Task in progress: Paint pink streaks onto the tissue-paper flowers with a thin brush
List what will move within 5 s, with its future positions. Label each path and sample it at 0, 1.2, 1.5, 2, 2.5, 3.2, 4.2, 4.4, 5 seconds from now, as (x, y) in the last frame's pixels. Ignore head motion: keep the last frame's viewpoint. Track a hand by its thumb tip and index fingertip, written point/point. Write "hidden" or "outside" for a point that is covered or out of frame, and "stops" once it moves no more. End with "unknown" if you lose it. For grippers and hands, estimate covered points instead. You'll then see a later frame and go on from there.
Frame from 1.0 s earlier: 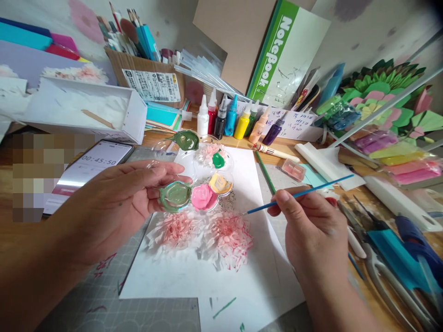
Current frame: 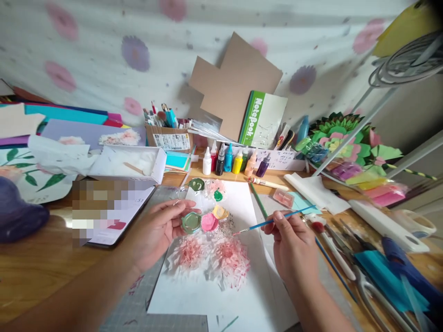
thin blue paintbrush: (273, 220) (282, 226) (278, 225) (272, 226) (265, 225) (266, 223) (267, 222) stops
right hand: (274, 211)/(270, 223) (272, 222)/(270, 231) (269, 221)/(267, 229) (261, 222)/(260, 232) (253, 221)/(254, 232) (253, 222)/(254, 233) (254, 219)/(256, 232) (257, 217)/(258, 230) (260, 216)/(260, 227)

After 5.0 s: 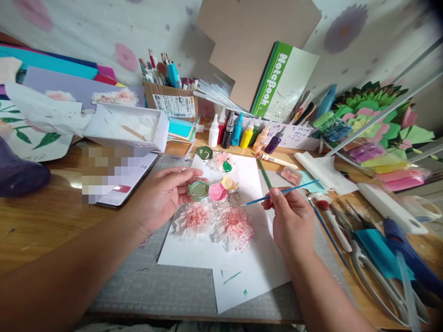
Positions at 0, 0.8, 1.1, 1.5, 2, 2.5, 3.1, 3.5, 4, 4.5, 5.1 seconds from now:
right hand: (269, 188)/(267, 200) (263, 190)/(262, 201) (266, 190)/(265, 200) (265, 189)/(263, 201) (277, 185)/(276, 197) (287, 185)/(281, 197) (281, 188)/(276, 200) (268, 190)/(266, 202) stops

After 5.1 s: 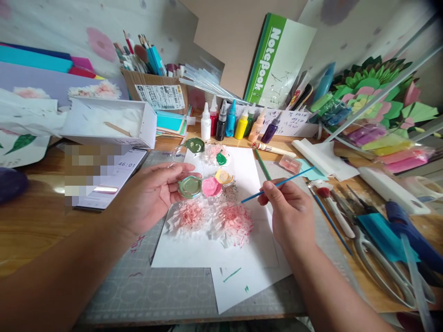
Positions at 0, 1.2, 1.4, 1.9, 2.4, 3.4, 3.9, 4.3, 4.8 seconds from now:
thin blue paintbrush: (274, 186) (279, 186) (281, 185) (283, 184) (278, 186) (285, 189) (288, 189) (276, 189) (273, 190)
right hand: (264, 181)/(264, 193) (265, 182)/(264, 194) (269, 181)/(270, 195) (270, 180)/(270, 194) (262, 184)/(262, 195) (266, 188)/(265, 200) (269, 187)/(267, 200) (259, 189)/(257, 199) (258, 188)/(257, 199)

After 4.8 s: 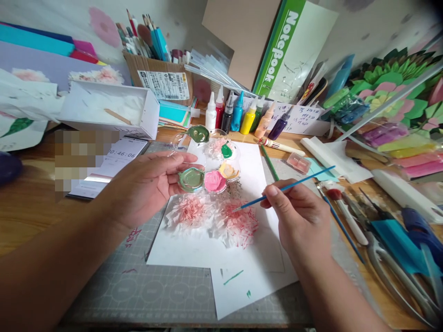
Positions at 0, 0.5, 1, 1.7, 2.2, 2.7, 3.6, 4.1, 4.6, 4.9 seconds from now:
clear plastic paint palette: (204, 160) (203, 160) (203, 160) (203, 160) (204, 160) (203, 159) (204, 159) (197, 155) stops
thin blue paintbrush: (284, 188) (291, 184) (286, 187) (289, 188) (293, 191) (289, 190) (296, 192) (276, 165) (267, 164) (259, 163)
left hand: (189, 156)/(195, 158) (189, 156)/(194, 159) (188, 157)/(194, 159) (189, 156)/(194, 159) (188, 157)/(195, 159) (188, 156)/(194, 159) (190, 157)/(196, 158) (183, 150)/(189, 153) stops
right hand: (266, 186)/(265, 198) (275, 180)/(272, 193) (269, 185)/(266, 197) (271, 185)/(268, 197) (276, 188)/(272, 201) (272, 188)/(269, 200) (283, 190)/(276, 199) (275, 160)/(264, 168) (263, 162)/(252, 158) (249, 169)/(236, 170)

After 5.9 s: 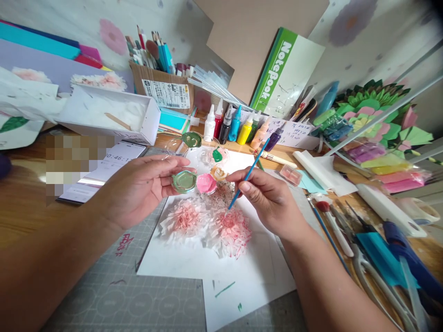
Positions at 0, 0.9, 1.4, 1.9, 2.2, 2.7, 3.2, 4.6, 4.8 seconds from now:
clear plastic paint palette: (196, 163) (201, 171) (201, 171) (202, 169) (198, 165) stops
thin blue paintbrush: (248, 175) (284, 171) (273, 172) (280, 169) (301, 176) (264, 189) (260, 192) (267, 189) (265, 188)
right hand: (236, 184)/(226, 183) (260, 177)/(261, 172) (257, 174)/(257, 179) (269, 166)/(268, 174) (293, 171)/(291, 181) (253, 189)/(255, 198) (245, 194)/(248, 202) (252, 190)/(257, 199) (252, 189)/(257, 198)

